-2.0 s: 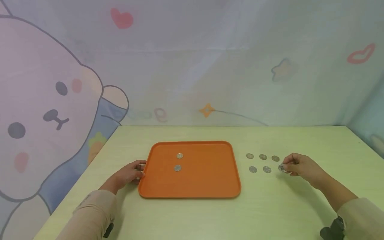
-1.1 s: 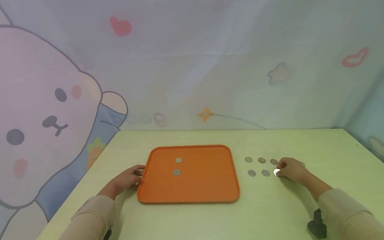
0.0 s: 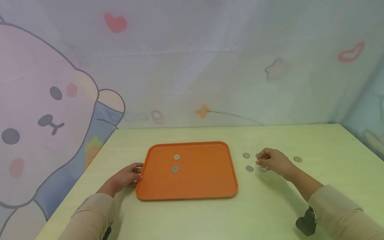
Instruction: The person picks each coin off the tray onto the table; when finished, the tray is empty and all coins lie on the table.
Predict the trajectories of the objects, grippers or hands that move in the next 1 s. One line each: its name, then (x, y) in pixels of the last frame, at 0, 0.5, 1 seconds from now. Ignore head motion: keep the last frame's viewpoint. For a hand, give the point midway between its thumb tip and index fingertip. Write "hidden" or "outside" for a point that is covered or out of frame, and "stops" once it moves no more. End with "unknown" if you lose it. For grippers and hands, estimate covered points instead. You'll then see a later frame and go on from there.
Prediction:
right hand: (251, 158) (224, 160) unknown

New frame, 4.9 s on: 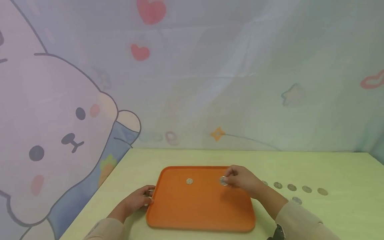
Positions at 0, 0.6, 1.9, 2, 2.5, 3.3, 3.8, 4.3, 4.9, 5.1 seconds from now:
silver coin: (224, 181) (250, 180) (318, 192) (319, 193) (319, 197) (314, 200) stops
right hand: (221, 175) (246, 175) (310, 187) (310, 188) (310, 191) (306, 194) (305, 195) (305, 195) (283, 186) (270, 182)

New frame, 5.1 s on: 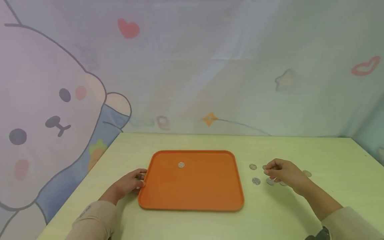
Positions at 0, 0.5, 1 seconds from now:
right hand: (259, 167) (231, 162) (205, 158)

